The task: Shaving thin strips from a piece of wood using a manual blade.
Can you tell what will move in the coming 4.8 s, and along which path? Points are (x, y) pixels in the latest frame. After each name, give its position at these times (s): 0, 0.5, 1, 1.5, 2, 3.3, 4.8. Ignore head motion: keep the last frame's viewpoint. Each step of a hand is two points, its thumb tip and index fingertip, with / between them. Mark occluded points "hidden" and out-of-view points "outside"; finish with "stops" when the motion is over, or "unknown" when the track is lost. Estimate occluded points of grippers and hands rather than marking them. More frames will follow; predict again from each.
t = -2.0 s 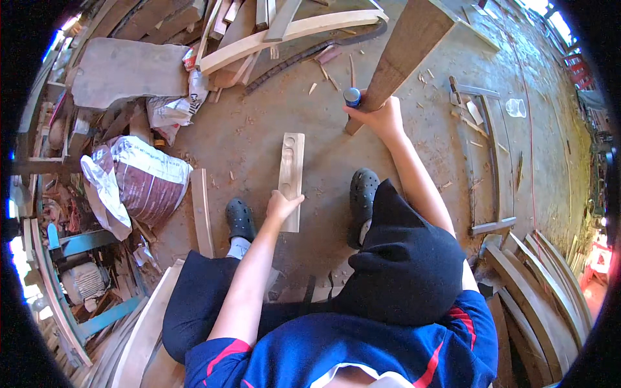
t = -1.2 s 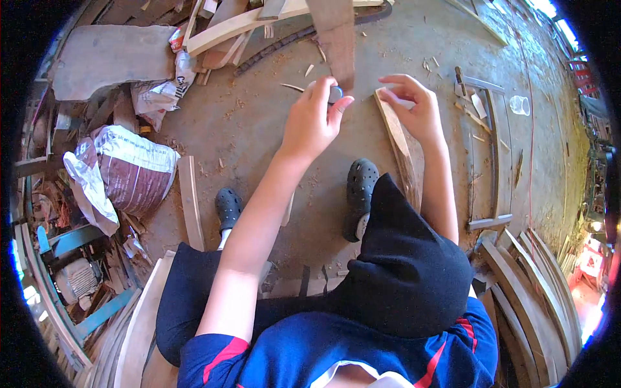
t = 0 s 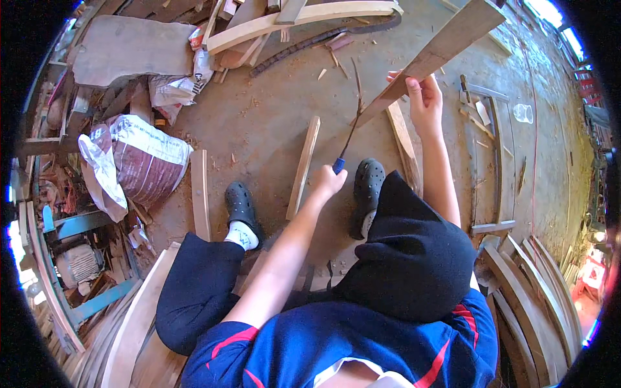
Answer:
long curved brown wooden slat: (423, 66) (407, 56) (413, 62) (398, 57) (397, 57) (378, 53) (384, 52)
blue-handled chisel: (342, 158) (336, 159) (352, 155) (338, 137) (335, 133) hidden (335, 133)
left hand: (343, 171)/(336, 175) (337, 173)/(330, 175) (345, 170)/(334, 166) (340, 149)/(333, 140) (338, 140)/(329, 131) (349, 111)/(344, 106) (344, 136)/(333, 124)
right hand: (410, 77)/(402, 72) (389, 77)/(385, 68) (393, 78)/(392, 69) (379, 80)/(381, 74) (377, 81)/(379, 77) (363, 85)/(365, 78) (368, 82)/(370, 77)

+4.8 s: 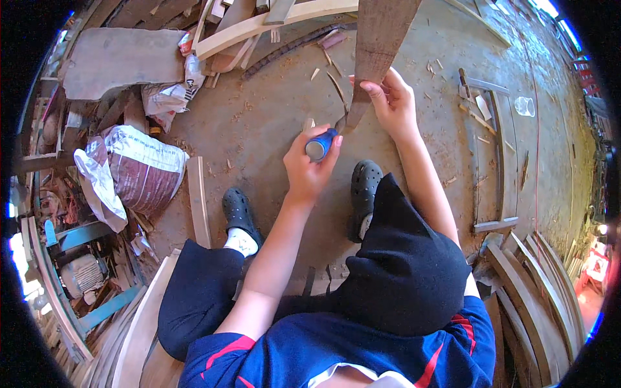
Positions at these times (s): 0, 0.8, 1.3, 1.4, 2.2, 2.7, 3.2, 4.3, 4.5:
long curved brown wooden slat: (376, 50) (381, 55) (373, 52) (368, 51) (369, 52) (377, 52) (402, 55) (359, 44) (369, 44)
blue-handled chisel: (327, 139) (330, 142) (331, 100) (331, 90) (340, 94) (343, 91) (360, 80) (341, 81) (344, 83)
short pale wooden block with round marks: (309, 125) (309, 125) hidden hidden hidden hidden (301, 164) (301, 124) (274, 84)
thin split wood strip: (340, 92) (341, 89) (329, 80) (328, 79) (324, 78) (322, 78) hidden hidden hidden
left hand: (337, 141)/(324, 130) (340, 144)/(328, 133) (346, 106)/(333, 96) (347, 100)/(335, 90) (351, 105)/(332, 91) (342, 104)/(336, 92) (304, 187)/(287, 179) (282, 133)/(305, 150) (264, 144)/(308, 141)
right hand: (360, 83)/(362, 77) (363, 81)/(364, 76) (359, 83)/(361, 79) (356, 84)/(359, 80) (357, 86)/(359, 80) (341, 104)/(347, 84) (348, 89)/(356, 82) (332, 96)/(342, 85) (337, 97)/(348, 88)

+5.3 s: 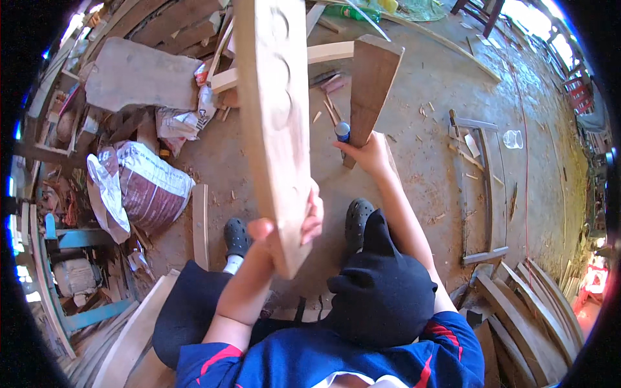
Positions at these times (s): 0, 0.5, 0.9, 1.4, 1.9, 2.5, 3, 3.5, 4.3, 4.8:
long curved brown wooden slat: (369, 95) (370, 102) (368, 102) (375, 103) (365, 102) (360, 101) (370, 97) (382, 96) (390, 95) (394, 94)
blue-handled chisel: (343, 133) (344, 134) (345, 137) (344, 137) (341, 136) (343, 140) (342, 140) (343, 142) (346, 144) (348, 145)
short pale wooden block with round marks: (278, 131) (317, 173) (323, 173) (314, 158) (299, 144) (317, 174) (307, 143) (329, 174) (315, 164) (325, 189)
thin split wood strip: hidden hidden hidden hidden hidden hidden (342, 110) (343, 99) (339, 95) (337, 93)
left hand: (270, 212)/(316, 202) (299, 203)/(319, 209) (306, 202)/(327, 210) (286, 208)/(320, 213) (293, 204)/(324, 203) (298, 201)/(324, 209) (297, 197)/(321, 202) (315, 201)/(332, 208) (295, 222)/(325, 221) (312, 209)/(330, 221)

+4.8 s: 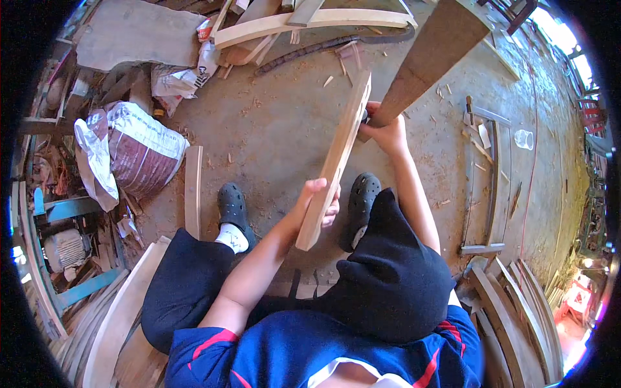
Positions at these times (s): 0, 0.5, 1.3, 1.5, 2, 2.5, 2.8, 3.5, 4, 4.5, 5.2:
long curved brown wooden slat: (419, 70) (412, 73) (441, 98) (448, 102) (446, 87) (461, 148) (462, 157) (459, 177) (461, 174) (461, 171) (463, 168)
blue-handled chisel: (365, 115) (361, 117) (373, 113) (371, 114) (346, 116) (311, 140) (327, 163) (334, 162) stops
short pale wooden block with round marks: (337, 160) (327, 145) (303, 165) (303, 158) stops
thin split wood strip: (357, 58) (359, 75) (369, 76) (366, 77) (346, 78) (395, 120) (396, 122) (376, 135) (365, 105) (339, 93) (311, 120)
left hand: (321, 181)/(337, 195) (308, 199)/(332, 195) (313, 188)/(291, 177) (330, 170)/(311, 147) (359, 133)/(352, 118) (292, 140)/(288, 143) (316, 177)/(315, 172) (366, 147)/(369, 138) (368, 137)/(366, 136) (363, 129)/(361, 128) (336, 124)/(339, 128)
right hand: (359, 125)/(365, 104) (357, 124)/(367, 105) (368, 127)/(373, 108) (367, 131)/(371, 111) (380, 124)/(381, 115) (409, 141)/(411, 134) (408, 148)/(411, 141) (393, 152)/(395, 146) (399, 153)/(399, 146) (400, 152)/(401, 145) (416, 156)/(421, 149)

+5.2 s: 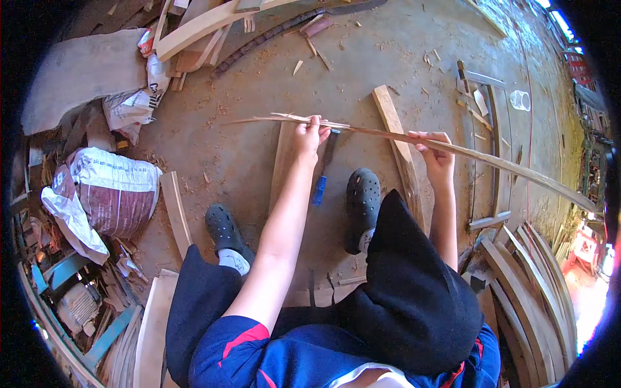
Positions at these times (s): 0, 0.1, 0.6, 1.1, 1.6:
long curved brown wooden slat: (471, 154) (468, 153) (480, 153) (465, 124) (471, 109)
thin split wood strip: (286, 119) (286, 122) (246, 116) (244, 106) (244, 106)
left hand: (315, 115)/(320, 117) (313, 116)/(318, 117) (258, 115)/(258, 117) (297, 191)/(270, 177) (324, 192)/(309, 171)
right hand: (417, 144)/(421, 136) (419, 143)/(424, 136) (432, 139)/(437, 133) (402, 124)/(404, 117) (390, 116)/(391, 109)

